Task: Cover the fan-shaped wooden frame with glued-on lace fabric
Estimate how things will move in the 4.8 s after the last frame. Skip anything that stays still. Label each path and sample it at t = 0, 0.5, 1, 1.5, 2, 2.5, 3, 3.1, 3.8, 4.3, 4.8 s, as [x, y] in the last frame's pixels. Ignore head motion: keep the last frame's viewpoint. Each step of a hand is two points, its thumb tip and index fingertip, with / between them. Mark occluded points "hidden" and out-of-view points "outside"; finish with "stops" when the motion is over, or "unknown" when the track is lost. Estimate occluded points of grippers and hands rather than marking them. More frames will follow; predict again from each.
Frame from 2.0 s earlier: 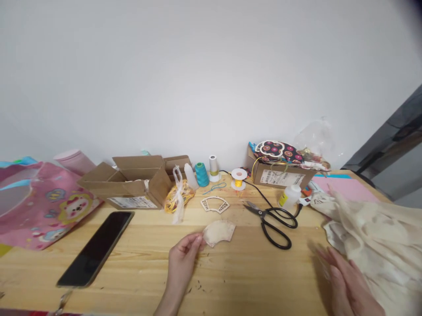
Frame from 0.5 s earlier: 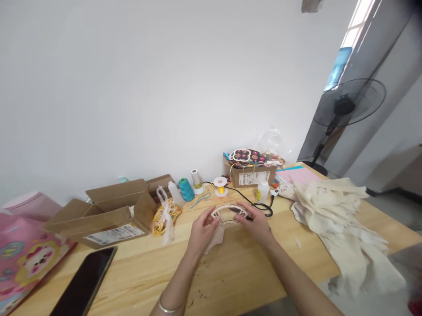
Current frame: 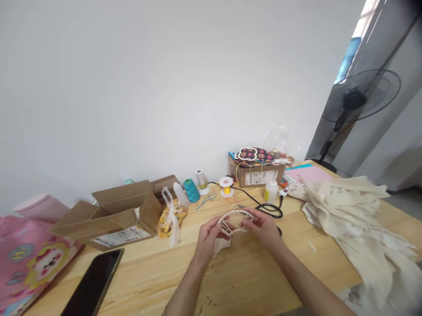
fan-shaped wooden frame: [235, 221] [240, 220] [238, 223] [241, 218] [235, 221] [243, 246] [224, 232] [224, 229] [204, 222] [201, 220] [207, 221]
black scissors: [269, 216] [269, 216] [269, 216] [269, 216] [269, 216] [258, 215] [264, 214] [254, 222] [246, 240] [245, 240] [253, 216]
left hand: [223, 221]/[230, 218] [223, 219]/[225, 217] [221, 224]/[225, 229] [223, 218]/[226, 218] [228, 219]/[229, 218] [237, 231]/[238, 242] [221, 215]/[221, 224] [219, 214]/[218, 222] [196, 210]/[197, 214] [193, 211]/[194, 214] [201, 211]/[202, 217]
right hand: [242, 220]/[239, 209] [245, 220]/[242, 211] [245, 221]/[242, 212] [249, 216]/[247, 207] [241, 221]/[243, 222] [264, 221]/[260, 213] [260, 217]/[258, 205] [254, 225]/[251, 210] [263, 214]/[261, 219] [252, 245]/[244, 228] [250, 217]/[244, 206]

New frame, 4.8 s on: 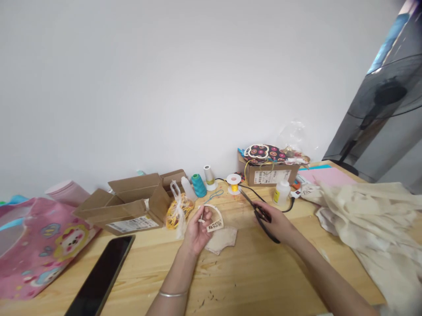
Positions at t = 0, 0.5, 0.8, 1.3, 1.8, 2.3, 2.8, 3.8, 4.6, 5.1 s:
fan-shaped wooden frame: [212, 218] [230, 236] [232, 235] [234, 226] [229, 230] [229, 229] [229, 231] [229, 236] [226, 234] [231, 236]
black scissors: [260, 216] [278, 226] [252, 225] stops
left hand: [206, 207]/[207, 213] [229, 221]/[229, 229] [225, 216]/[227, 229] [236, 218]/[238, 211] [235, 224]/[233, 216] [234, 220]/[234, 218] [238, 222]/[235, 221] [241, 229]/[238, 228] [237, 227]/[234, 225] [242, 228]/[238, 225]
right hand: [256, 217]/[251, 205] [281, 227]/[269, 216] [242, 224]/[241, 216] [244, 222]/[246, 215] [247, 227]/[247, 215] [250, 224]/[249, 215] [251, 224]/[247, 214] [253, 227]/[245, 218] stops

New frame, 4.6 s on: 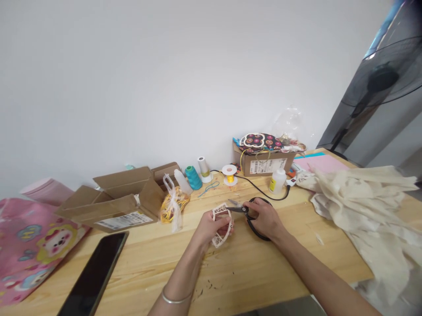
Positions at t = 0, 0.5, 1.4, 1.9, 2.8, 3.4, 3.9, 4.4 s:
fan-shaped wooden frame: [222, 225] [227, 226] [225, 230] [231, 236] [228, 233] [231, 232] [226, 232] [224, 234]
left hand: [233, 217]/[230, 215] [239, 217]/[235, 215] [236, 221]/[233, 216] [243, 227]/[237, 225] [241, 223]/[235, 221] [235, 221]/[237, 214] [232, 214]/[233, 216] [231, 218]/[232, 218]

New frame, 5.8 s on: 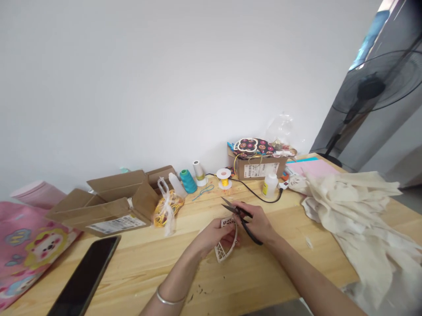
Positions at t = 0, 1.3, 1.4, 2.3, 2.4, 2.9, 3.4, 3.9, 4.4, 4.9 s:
fan-shaped wooden frame: [227, 240] [215, 212] [216, 212] [223, 218] [229, 227] [227, 205] [223, 209] [218, 209] [210, 209] [209, 209]
black scissors: [241, 218] [251, 211] [250, 211] [252, 211] [251, 212] [255, 212] [250, 214] [246, 214] [244, 219] [244, 221]
left hand: [238, 224]/[241, 230] [204, 201]/[211, 192] [204, 202]/[211, 192] [231, 215]/[227, 202] [239, 227]/[238, 211] [221, 210]/[221, 206] [229, 212]/[229, 202] [223, 209]/[225, 202] [225, 213]/[223, 208] [223, 214]/[222, 210]
right hand: [237, 217]/[229, 204] [244, 209]/[241, 199] [242, 209]/[241, 199] [240, 212]/[239, 199] [240, 213]/[240, 197] [242, 213]/[244, 198] [237, 217]/[237, 203] [239, 216]/[237, 202] [239, 219]/[239, 212] [240, 220]/[238, 214]

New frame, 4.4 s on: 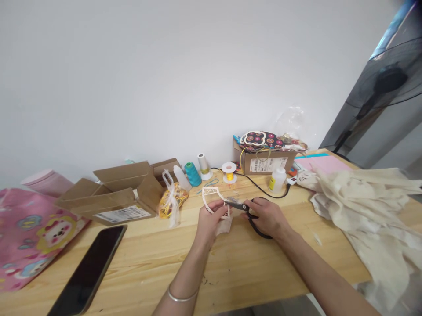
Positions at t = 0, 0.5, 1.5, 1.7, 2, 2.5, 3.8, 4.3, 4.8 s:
black scissors: [249, 213] [249, 215] [251, 216] [253, 216] [253, 216] stops
left hand: [230, 206]/[228, 201] [228, 207]/[227, 204] [228, 211]/[227, 208] [228, 211]/[227, 208] [229, 210]/[229, 208] [230, 212]/[229, 209] [232, 210]/[231, 206] stops
right hand: [244, 213]/[244, 206] [245, 214]/[242, 208] [249, 216]/[245, 211] [249, 216]/[247, 211] [250, 215]/[249, 213] [251, 216]/[250, 216] [249, 217]/[251, 212] [251, 219]/[252, 216] [249, 224]/[251, 215]

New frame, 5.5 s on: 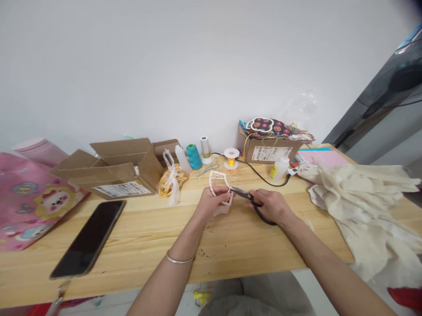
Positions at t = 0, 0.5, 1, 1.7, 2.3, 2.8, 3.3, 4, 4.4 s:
fan-shaped wooden frame: [220, 187] [221, 189] [221, 187] [221, 190] [221, 189] [224, 189] [228, 191] [224, 190] [224, 191]
left hand: [233, 194]/[233, 191] [234, 197]/[234, 195] [235, 193]/[234, 189] [236, 198]/[234, 195] [236, 198]/[233, 197] [239, 196]/[236, 196] [240, 202]/[238, 200] [238, 198]/[236, 198] [238, 198]/[237, 197]
right hand: [247, 203]/[248, 197] [248, 203]/[250, 201] [249, 200]/[251, 193] [248, 202]/[248, 193] [246, 202]/[247, 192] [246, 202]/[248, 191] [249, 194]/[251, 186] [247, 201]/[247, 192] [247, 200]/[248, 191]

